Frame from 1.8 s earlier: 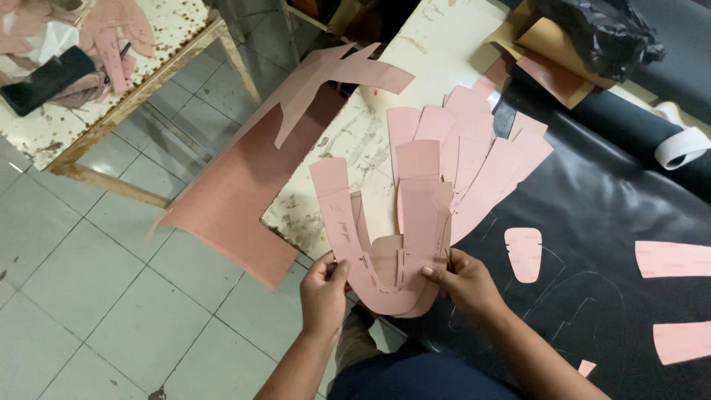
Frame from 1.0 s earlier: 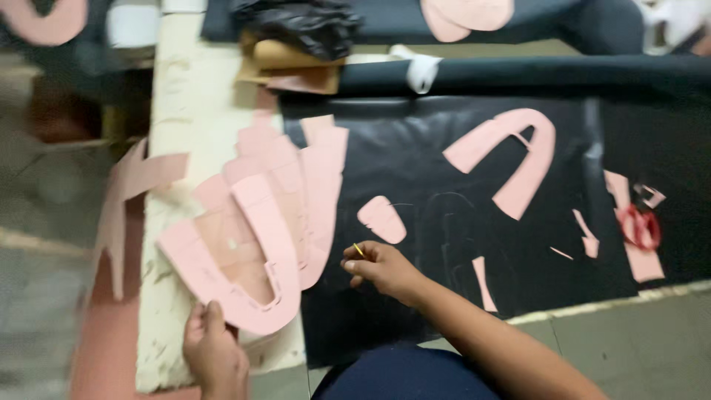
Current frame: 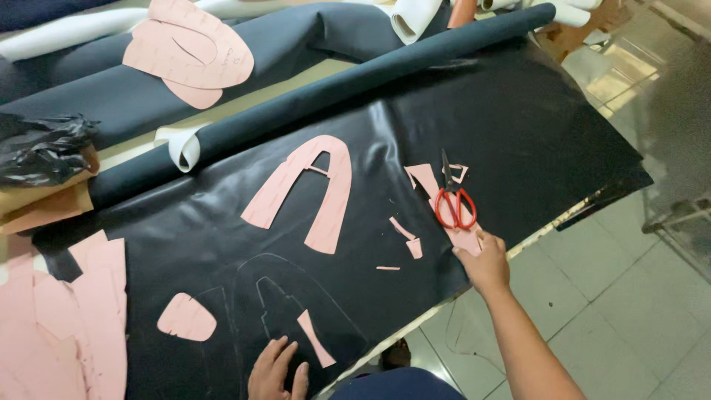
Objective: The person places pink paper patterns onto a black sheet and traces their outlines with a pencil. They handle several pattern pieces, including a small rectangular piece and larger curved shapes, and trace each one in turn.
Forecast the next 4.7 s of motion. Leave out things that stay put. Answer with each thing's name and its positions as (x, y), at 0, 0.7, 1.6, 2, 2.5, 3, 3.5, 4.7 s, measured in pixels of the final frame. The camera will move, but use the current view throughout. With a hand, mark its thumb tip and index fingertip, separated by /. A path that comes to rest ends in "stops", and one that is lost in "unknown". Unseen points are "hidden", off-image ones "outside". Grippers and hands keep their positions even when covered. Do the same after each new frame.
pink U-shaped pattern with slots and red print: hidden outside outside (331, 121) (370, 218) (355, 256) (310, 304) (272, 335)
thin yellow pencil: hidden hidden (312, 25) (387, 124) (417, 207) (401, 242) hidden (325, 317)
small rounded rectangular pink pattern: (187, 318) (187, 318) (187, 318) (187, 318) (187, 318) (195, 311) (160, 303) (183, 291)
left hand: (306, 358)/(294, 337) (314, 338)/(289, 316) (348, 281)/(331, 267) (362, 289)/(335, 267) (318, 304)/(299, 288) (283, 320)/(274, 291) (206, 313)/(203, 286) outside/(216, 384)
right hand: (452, 246)/(479, 224) (472, 233)/(480, 221) outside (371, 136)/(367, 130) (408, 220)/(403, 220) (392, 256)/(387, 254) (352, 312)/(350, 307) (315, 336)/(315, 324)

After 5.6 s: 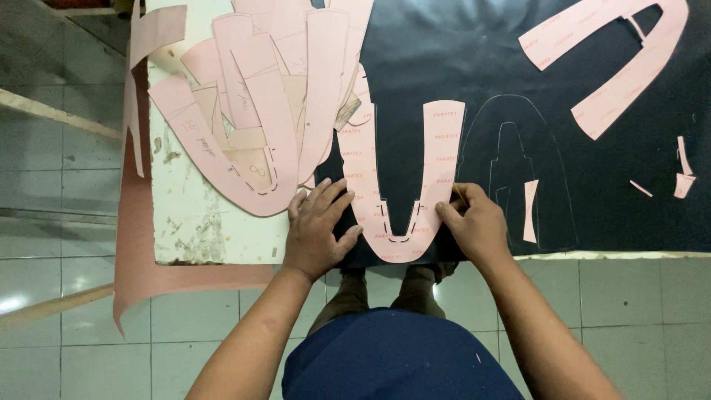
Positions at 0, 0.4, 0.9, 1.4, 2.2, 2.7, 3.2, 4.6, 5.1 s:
right hand: (440, 205)/(451, 190) (438, 206)/(452, 190) (442, 213)/(458, 180) (441, 212)/(456, 180) (441, 216)/(455, 181) (440, 218)/(452, 186) (440, 218)/(455, 183) (443, 223)/(454, 180) (443, 224)/(453, 181)

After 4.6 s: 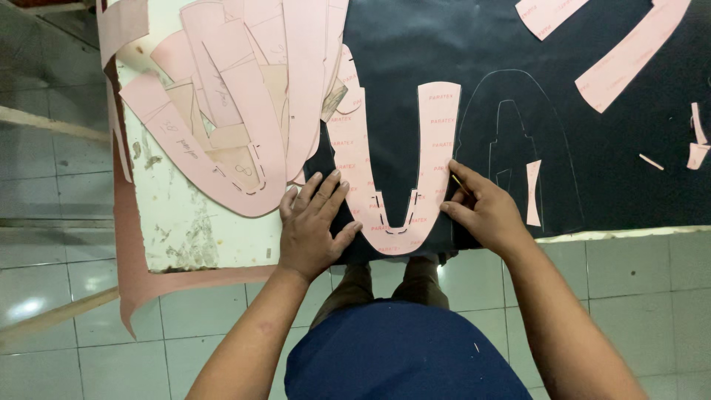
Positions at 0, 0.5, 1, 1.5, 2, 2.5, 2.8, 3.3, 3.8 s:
thin yellow pencil: (460, 184) (459, 183) (461, 184) (460, 180) (413, 193) (403, 205) (416, 211) (407, 222) (412, 226)
left hand: (359, 226)/(344, 187) (358, 228)/(350, 193) (359, 227)/(354, 196) (373, 227)/(362, 188) (378, 225)/(375, 192) (384, 225)/(377, 192) (385, 225)/(377, 192) (384, 223)/(377, 191) (389, 232)/(375, 191)
right hand: (444, 207)/(453, 162) (444, 209)/(453, 163) (445, 209)/(455, 164) (450, 183)/(441, 184) (410, 196)/(406, 189) (401, 217)/(397, 206) (411, 214)/(406, 207) (410, 231)/(405, 221) (416, 234)/(412, 225)

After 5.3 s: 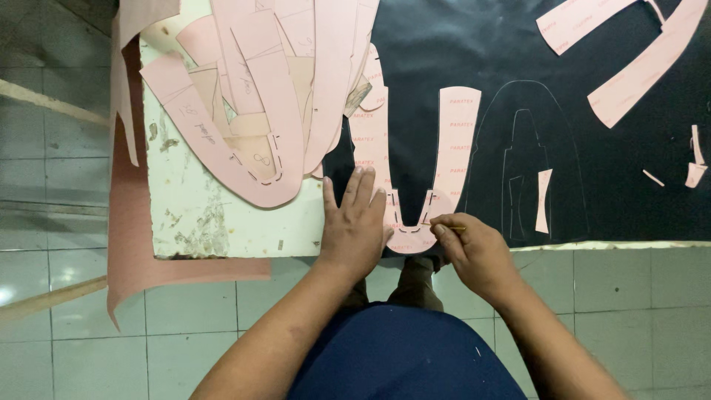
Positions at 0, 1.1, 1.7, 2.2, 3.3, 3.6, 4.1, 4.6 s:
thin yellow pencil: (448, 227) (432, 231) (445, 224) (442, 213) (455, 203) (458, 200) (452, 202) (423, 201)
right hand: (438, 230)/(435, 226) (427, 237)/(428, 230) (438, 225)/(438, 220) (437, 215)/(438, 209) (455, 204)/(453, 197) (454, 202)/(451, 197) (450, 204)/(451, 199) (420, 206)/(417, 197)

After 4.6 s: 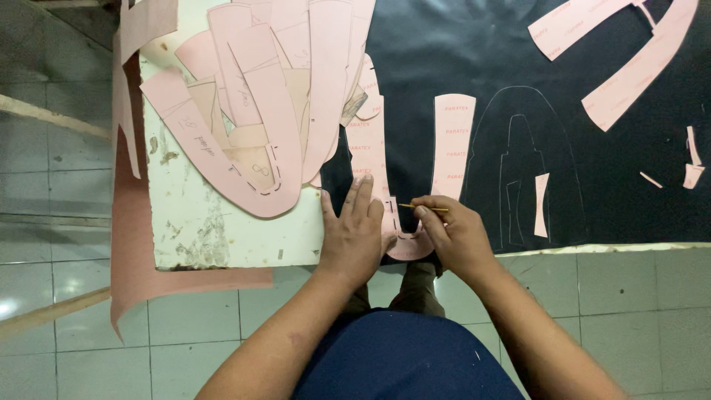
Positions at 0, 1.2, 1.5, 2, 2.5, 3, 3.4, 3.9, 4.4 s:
pink U-shaped pattern with slots and red print: (409, 178) (409, 178) (437, 163) (624, 110) (577, 161) (606, 147) (578, 143) stops
thin yellow pencil: (422, 207) (484, 188) (514, 163) (575, 160) (637, 157) (698, 154) (644, 152) hidden hidden
narrow hourglass-shaped pink pattern: (541, 206) (541, 206) (541, 206) (541, 206) (541, 206) (541, 206) (534, 207) (493, 185) (503, 186)
left hand: (393, 238)/(375, 205) (389, 240)/(375, 201) (376, 219)/(357, 181) (341, 205)/(329, 176) (326, 208)/(305, 176) (340, 211)/(310, 177) (503, 243)/(509, 211) (464, 215)/(455, 182) (467, 233)/(461, 200)
right hand: (420, 211)/(417, 203) (471, 194)/(469, 183) (493, 178)/(489, 174) (689, 167)/(664, 165) (630, 151)/(644, 136) (669, 156)/(665, 140) (621, 152)/(623, 144) (622, 144)/(625, 139) (622, 143)/(628, 139)

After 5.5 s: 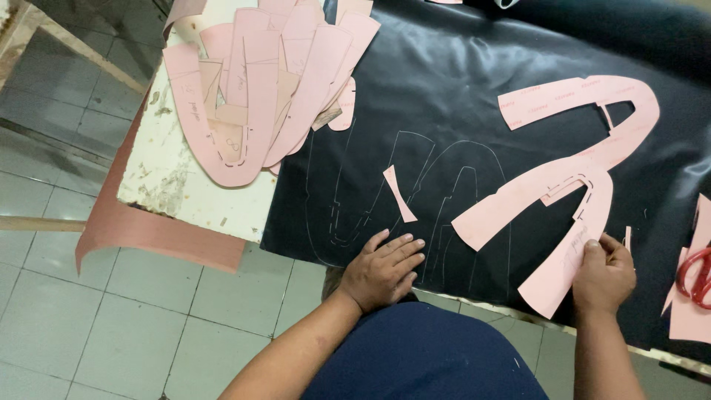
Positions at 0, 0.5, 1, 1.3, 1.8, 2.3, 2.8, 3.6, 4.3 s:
pink U-shaped pattern with slots and red print: (544, 227) (542, 228) (542, 228) (529, 230) (459, 226) (449, 225) (448, 225) (446, 224) (442, 224)
left hand: (414, 274)/(421, 256) (415, 274)/(422, 256) (416, 274)/(423, 256) (414, 274)/(421, 256) (403, 236)/(406, 210) (393, 237)/(399, 211) (391, 239)/(397, 211) (386, 237)/(393, 211) (380, 235)/(389, 211)
right hand: (594, 239)/(600, 233) (594, 238)/(598, 233) (595, 239)/(597, 235) (583, 237)/(586, 225) (508, 218)/(514, 209) (498, 218)/(504, 212) (495, 218)/(500, 215) (497, 246)/(502, 232) (487, 254)/(493, 234)

